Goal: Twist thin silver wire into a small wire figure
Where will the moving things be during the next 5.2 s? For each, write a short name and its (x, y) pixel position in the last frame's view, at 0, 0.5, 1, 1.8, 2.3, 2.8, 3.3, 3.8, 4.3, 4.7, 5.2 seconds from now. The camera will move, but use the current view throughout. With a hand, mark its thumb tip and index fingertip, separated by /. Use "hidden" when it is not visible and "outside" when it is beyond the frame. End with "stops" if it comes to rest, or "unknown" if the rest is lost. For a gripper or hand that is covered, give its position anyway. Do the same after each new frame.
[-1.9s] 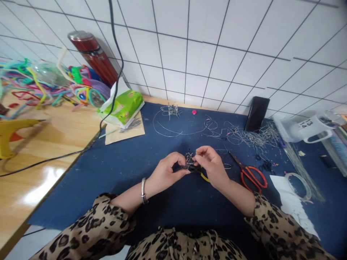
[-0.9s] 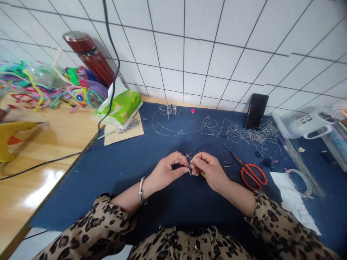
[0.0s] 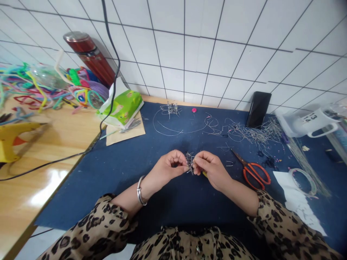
left hand: (189, 167)/(186, 164) (185, 164)/(185, 158) (184, 165)/(187, 161) (185, 164)/(184, 158) (185, 163)/(187, 155) (186, 168)/(187, 154) (187, 167)/(187, 157) (187, 167)/(188, 158) (189, 168)/(187, 156) (184, 158)/(186, 157) (189, 165)/(188, 158)
right hand: (196, 159)/(196, 164) (200, 156)/(199, 159) (201, 155)/(197, 158) (201, 155)/(199, 160) (200, 155)/(199, 159) (200, 155)/(199, 154) (199, 158)/(196, 156) (199, 163)/(193, 161) (195, 165)/(187, 159) stops

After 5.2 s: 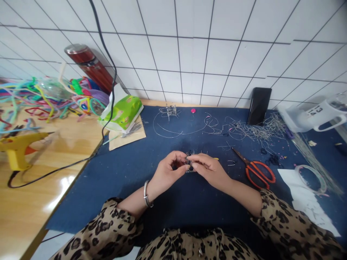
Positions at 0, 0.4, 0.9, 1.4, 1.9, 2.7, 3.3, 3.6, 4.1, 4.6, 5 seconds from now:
left hand: (189, 166)/(187, 159) (186, 163)/(186, 158) (183, 158)/(184, 156) (181, 155)/(182, 154) (180, 155)/(182, 153) (183, 157)/(184, 155) (185, 159)/(185, 157) (182, 157)/(183, 155) (182, 157)/(182, 155) stops
right hand: (195, 165)/(186, 159) (192, 171)/(186, 161) (197, 164)/(193, 155) (199, 160)/(196, 153) (200, 158)/(198, 150) (200, 158)/(194, 156) (194, 166)/(196, 162) (198, 164)/(192, 156) (201, 164)/(196, 163) (201, 162)/(192, 158) (201, 160)/(193, 158)

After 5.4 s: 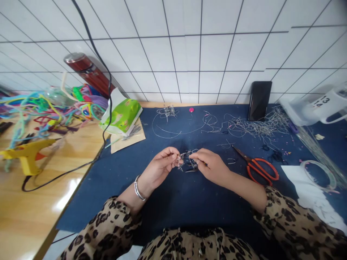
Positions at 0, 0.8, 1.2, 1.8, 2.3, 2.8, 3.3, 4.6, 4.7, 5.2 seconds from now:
small silver wire figure: (185, 160) (184, 160) (184, 160) (190, 162) (196, 164) (196, 164) (197, 160) (194, 150) (194, 150) (191, 143)
left hand: (177, 155)/(179, 155) (178, 164)/(178, 153) (179, 165)/(179, 152) (189, 165)/(187, 154) (198, 166)/(195, 153) (193, 164)/(194, 158) (195, 167)/(200, 162) (191, 149)/(194, 149) (191, 149)/(194, 149) (184, 149)/(188, 149)
right hand: (200, 161)/(189, 158) (201, 162)/(194, 165) (201, 162)/(196, 165) (199, 168)/(195, 170) (203, 168)/(194, 168) (205, 163)/(199, 165) (206, 160)/(199, 162) (197, 147)/(194, 151) (197, 148)/(195, 151) (211, 134)/(207, 137)

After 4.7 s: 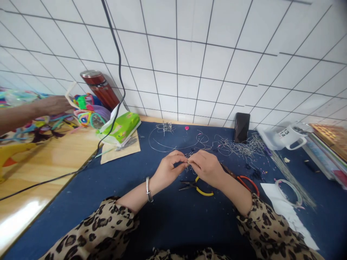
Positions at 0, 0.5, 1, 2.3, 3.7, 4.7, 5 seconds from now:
small silver wire figure: (189, 163) (187, 157) (183, 155) (185, 169) (178, 158) stops
left hand: (187, 163)/(189, 163) (181, 162)/(184, 163) (179, 161)/(180, 161) (180, 170)/(179, 168) (174, 162)/(174, 162) (174, 160)/(177, 161) (175, 161)/(178, 162)
right hand: (193, 162)/(190, 165) (205, 151)/(202, 153) (226, 165)/(227, 167) unknown

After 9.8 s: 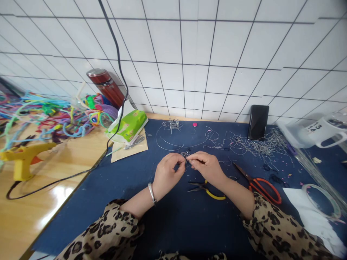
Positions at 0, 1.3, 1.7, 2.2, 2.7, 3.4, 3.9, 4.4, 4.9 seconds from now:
small silver wire figure: (186, 159) (187, 157) (186, 157) (186, 157) (187, 159) (188, 160) (188, 162) (187, 166) (185, 170)
right hand: (193, 161)/(187, 159) (197, 156)/(192, 153) (194, 156)/(189, 151) (193, 158)/(189, 157) (192, 162)/(188, 160) (192, 162)/(188, 159) (192, 162)/(189, 162) (195, 162)/(187, 161) (193, 164)/(187, 166)

